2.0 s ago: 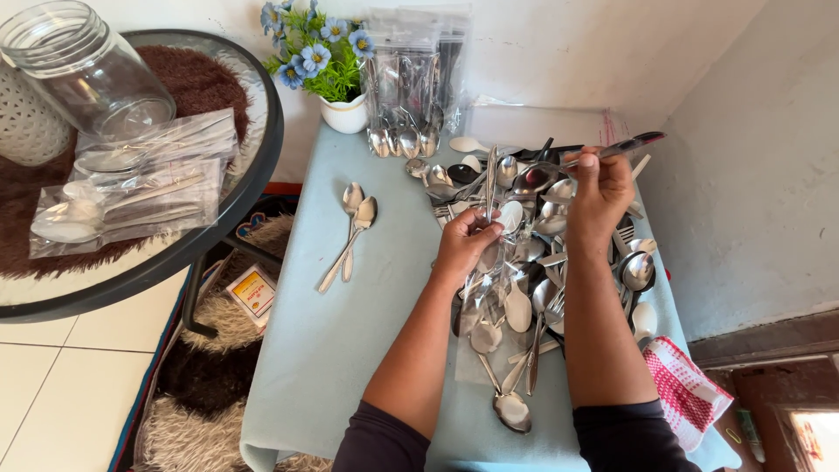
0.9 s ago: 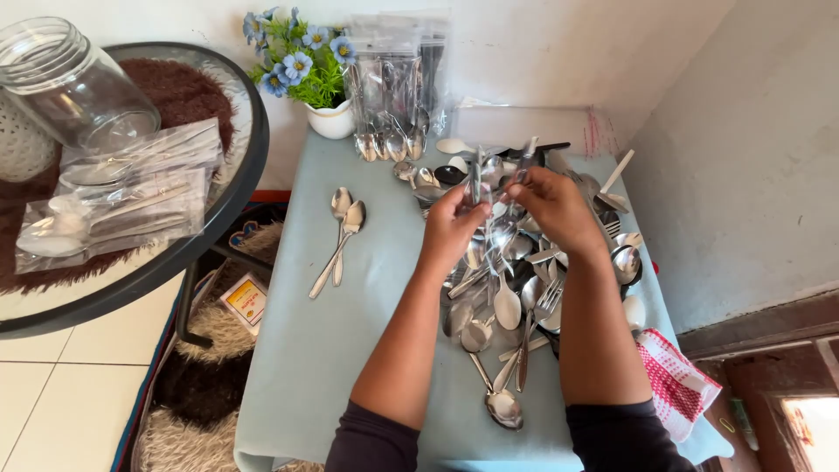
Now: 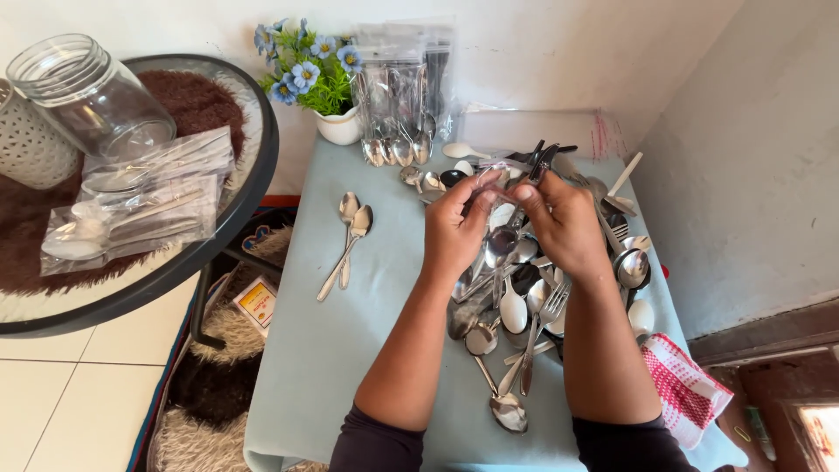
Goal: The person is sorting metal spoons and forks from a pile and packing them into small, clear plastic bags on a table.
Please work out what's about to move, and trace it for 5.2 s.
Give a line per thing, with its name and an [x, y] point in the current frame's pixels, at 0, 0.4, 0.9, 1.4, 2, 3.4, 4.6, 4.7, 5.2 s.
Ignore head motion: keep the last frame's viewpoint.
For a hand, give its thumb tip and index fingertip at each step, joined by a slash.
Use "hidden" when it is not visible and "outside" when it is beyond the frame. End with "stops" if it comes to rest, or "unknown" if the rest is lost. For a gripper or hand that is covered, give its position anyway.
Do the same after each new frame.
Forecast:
clear plastic bag: [482, 252] [484, 248] [486, 242] [492, 229] [497, 204] [504, 199] [492, 231] stops
metal spoon: [469, 229] [471, 235] [468, 234] [466, 231] [465, 223] [459, 218] [449, 239] stops
metal spoon: [522, 199] [531, 202] [539, 192] [537, 198] [507, 210] [491, 235] [483, 260] stops
left hand: [491, 190]/[496, 171] [502, 213]/[498, 173] [488, 218]/[492, 208] [485, 217]/[499, 197] [475, 210]/[488, 188] [464, 241]/[469, 236] [447, 256]/[459, 252] stops
right hand: [521, 190]/[516, 198] [526, 178]/[520, 192] [539, 173]/[529, 186] [539, 179]/[528, 186] [486, 242]/[487, 201] [566, 171]/[602, 125] [567, 184]/[564, 175] [566, 191]/[562, 180] [563, 199]/[553, 189]

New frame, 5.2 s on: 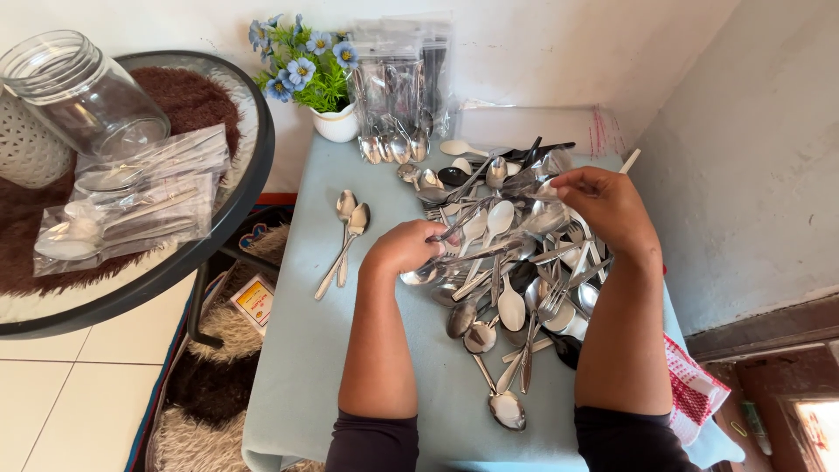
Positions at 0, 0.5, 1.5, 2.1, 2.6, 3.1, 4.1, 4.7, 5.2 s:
clear plastic bag: [488, 229] [488, 231] [483, 249] [480, 244] [478, 228] [475, 229] [472, 214] [465, 209] [461, 207]
metal spoon: [478, 256] [478, 256] [479, 266] [476, 265] [478, 241] [473, 242] [475, 224] [469, 228] [467, 225]
left hand: [440, 250]/[453, 246] [441, 254]/[452, 246] [455, 266]/[462, 257] [454, 258]/[464, 248] [449, 244]/[460, 227] [460, 251]/[464, 231] [461, 224]/[464, 216] [474, 223]/[475, 204] [466, 218]/[470, 198]
right hand: [562, 194]/[552, 183] [565, 192]/[548, 188] [536, 210]/[523, 206] [514, 208]/[514, 208] [517, 193]/[519, 193] [499, 185]/[506, 188] [505, 190]/[503, 182] [477, 206]/[480, 194] [482, 199]/[485, 192]

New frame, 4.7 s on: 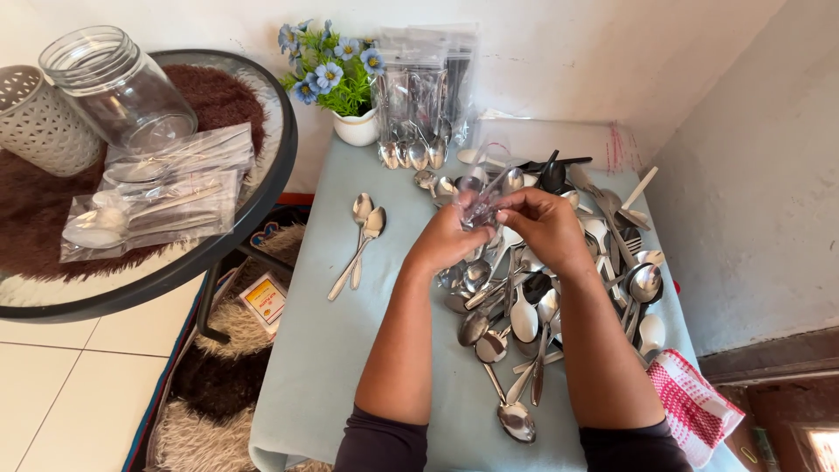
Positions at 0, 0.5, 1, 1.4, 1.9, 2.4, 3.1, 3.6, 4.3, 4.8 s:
clear plastic bag: [482, 218] [478, 215] [473, 217] [473, 218] [470, 220] [471, 218] [467, 228] [470, 238] [459, 246] [408, 111]
metal spoon: [461, 236] [459, 234] [455, 232] [454, 236] [451, 237] [451, 237] [450, 242] [452, 249] [446, 255] [399, 122]
metal spoon: [485, 236] [484, 233] [481, 232] [480, 235] [476, 236] [475, 236] [475, 241] [475, 248] [469, 251] [418, 121]
left hand: [491, 232]/[492, 213] [483, 226]/[489, 206] [482, 221]/[478, 210] [477, 219]/[476, 209] [465, 222]/[465, 210] [467, 214]/[464, 202] [441, 194]/[436, 185] [454, 225]/[452, 217] [454, 250]/[450, 244] [396, 131]/[389, 117]
right hand: [494, 215]/[497, 203] [499, 208]/[502, 201] [492, 206]/[500, 200] [495, 204]/[502, 196] [490, 210]/[496, 199] [490, 203]/[510, 183] [487, 215]/[488, 191] [483, 231]/[487, 217] [472, 239]/[477, 231] [417, 125]/[425, 122]

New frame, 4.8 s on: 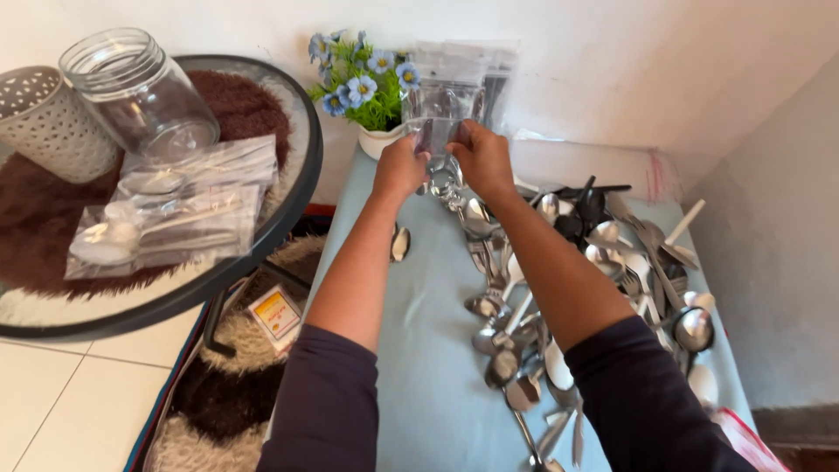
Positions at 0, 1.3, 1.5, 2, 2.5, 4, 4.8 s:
clear plastic bag: hidden hidden hidden [572, 160] [537, 195] [526, 321] [517, 251]
metal spoon with pointed handle: [380, 261] [380, 261] [380, 261] [380, 261] [380, 261] [380, 261] [401, 271]
left hand: [428, 154]/[419, 138] [425, 167]/[407, 150] [486, 230]/[472, 211] [499, 258]/[496, 249] [466, 220]/[515, 222] [551, 271]/[551, 282] [527, 246]/[536, 247]
right hand: [449, 148]/[458, 146] [481, 185]/[474, 183] [542, 180]/[534, 172] [552, 172]/[548, 173] [539, 195]/[527, 188] [505, 378]/[508, 387] [395, 269]/[393, 273]

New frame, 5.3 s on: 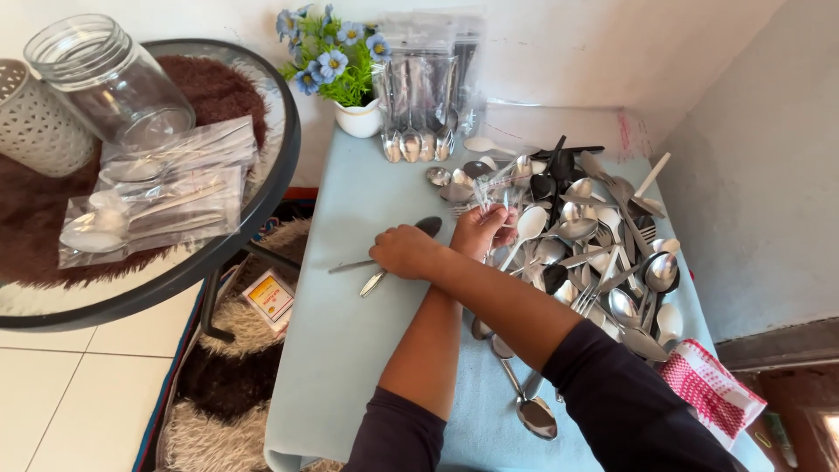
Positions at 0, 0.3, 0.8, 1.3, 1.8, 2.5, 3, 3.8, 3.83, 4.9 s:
clear plastic bag: [496, 216] [487, 240] [500, 266] [500, 270] [501, 274] [502, 276] [506, 272] [506, 268] [507, 266] [510, 252]
metal spoon with flat-ended handle: [384, 257] [405, 218] [637, 143] [597, 151] [556, 165] [554, 174] [541, 186] [540, 191] [539, 192] [547, 200]
metal spoon with pointed handle: [400, 257] [421, 216] [594, 148] [555, 164] [517, 176] [524, 184] [519, 187] [512, 193] [511, 193] [494, 230]
left hand: [505, 213]/[509, 211] [500, 213]/[505, 212] [518, 217]/[518, 216] [518, 219]/[519, 218] [519, 218]/[520, 217] [516, 214]/[517, 218] [512, 211]/[517, 212] [518, 217]/[519, 209] [517, 217]/[518, 209] [509, 216]/[512, 181]
right hand: [391, 261]/[386, 260] [406, 206]/[403, 203] [596, 143]/[607, 143] [564, 156]/[570, 154] [534, 171]/[541, 164] [534, 181]/[543, 174] [526, 202]/[533, 195] [530, 187]/[537, 198] [530, 189]/[538, 200] [543, 201]/[543, 201]

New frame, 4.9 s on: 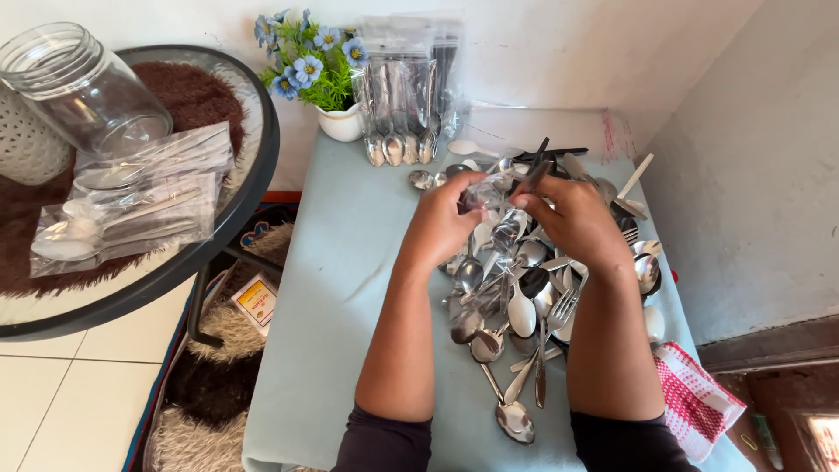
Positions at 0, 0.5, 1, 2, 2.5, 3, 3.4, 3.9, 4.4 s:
clear plastic bag: [485, 252] [490, 239] [496, 231] [490, 184] [515, 156] [515, 166] [514, 188] [519, 198] [513, 199]
metal spoon with flat-ended handle: [520, 199] [533, 195] [534, 199] [499, 217] [511, 196] [501, 205] [486, 232] [480, 236] [475, 236]
metal spoon with pointed handle: [469, 229] [471, 230] [472, 230] [464, 216] [474, 195] [475, 189] [464, 210] stops
left hand: [484, 215]/[487, 180] [487, 207]/[490, 189] [479, 213]/[490, 189] [465, 194]/[472, 158] [490, 220]/[488, 203] [477, 227]/[482, 216] [454, 239]/[462, 233] [443, 244]/[456, 240] [438, 246]/[449, 229]
right hand: [517, 200]/[518, 200] [524, 184]/[525, 184] [525, 185]/[528, 184] [490, 221]/[487, 215] [502, 192]/[502, 181] [524, 176]/[547, 140] [588, 164]/[601, 139] [600, 161]/[599, 153] [595, 173]/[587, 163]

